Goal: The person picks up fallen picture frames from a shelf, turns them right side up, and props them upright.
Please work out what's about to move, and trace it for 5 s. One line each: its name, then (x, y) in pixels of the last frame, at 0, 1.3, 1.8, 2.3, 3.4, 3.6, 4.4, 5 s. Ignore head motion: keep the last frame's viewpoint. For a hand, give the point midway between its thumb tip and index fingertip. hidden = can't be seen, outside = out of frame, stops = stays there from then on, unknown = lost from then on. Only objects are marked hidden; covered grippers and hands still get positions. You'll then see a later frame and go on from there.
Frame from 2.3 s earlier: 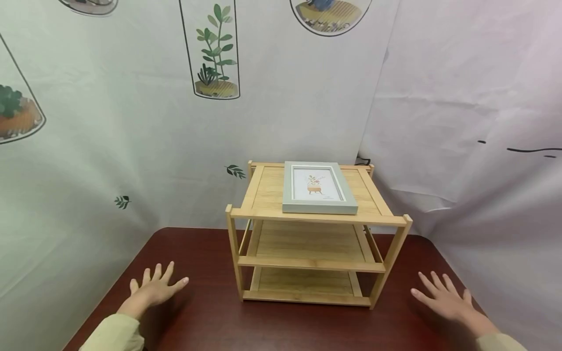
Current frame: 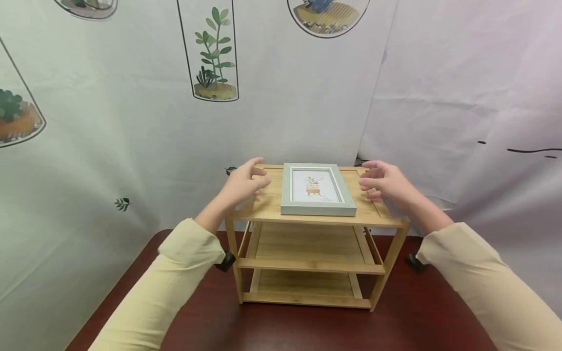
pale green picture frame: (315, 187) (315, 187) (315, 186) (313, 177) (319, 156) stops
left hand: (263, 168) (286, 186) (286, 184) (283, 177) (282, 161) stops
right hand: (359, 172) (340, 182) (339, 182) (340, 173) (351, 150) (350, 150) (354, 140) (325, 105)

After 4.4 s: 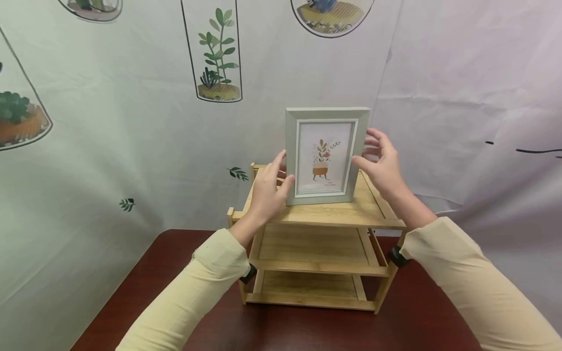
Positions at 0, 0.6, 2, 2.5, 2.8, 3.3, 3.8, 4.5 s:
left hand: (286, 162) (286, 162) (292, 170) (288, 177) (296, 184) (307, 187) (307, 187) (287, 170)
right hand: (358, 141) (329, 106) (291, 112) (305, 113) stops

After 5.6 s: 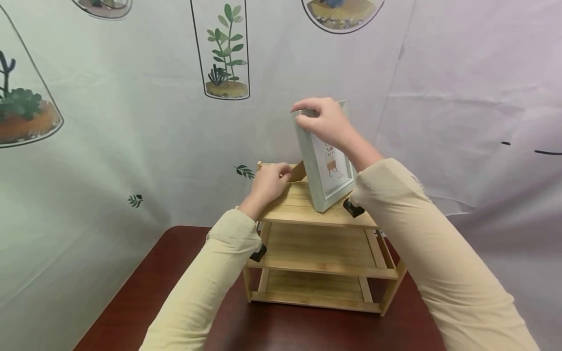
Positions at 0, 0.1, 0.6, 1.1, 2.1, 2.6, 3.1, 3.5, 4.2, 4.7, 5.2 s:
left hand: (287, 172) (287, 172) (287, 168) (286, 150) (301, 156) (293, 153) (287, 151) (284, 152) (284, 153) (284, 153) (279, 156)
right hand: (292, 112) (290, 112) (305, 97) (346, 115) (352, 143) (360, 153) (358, 164) (358, 167) stops

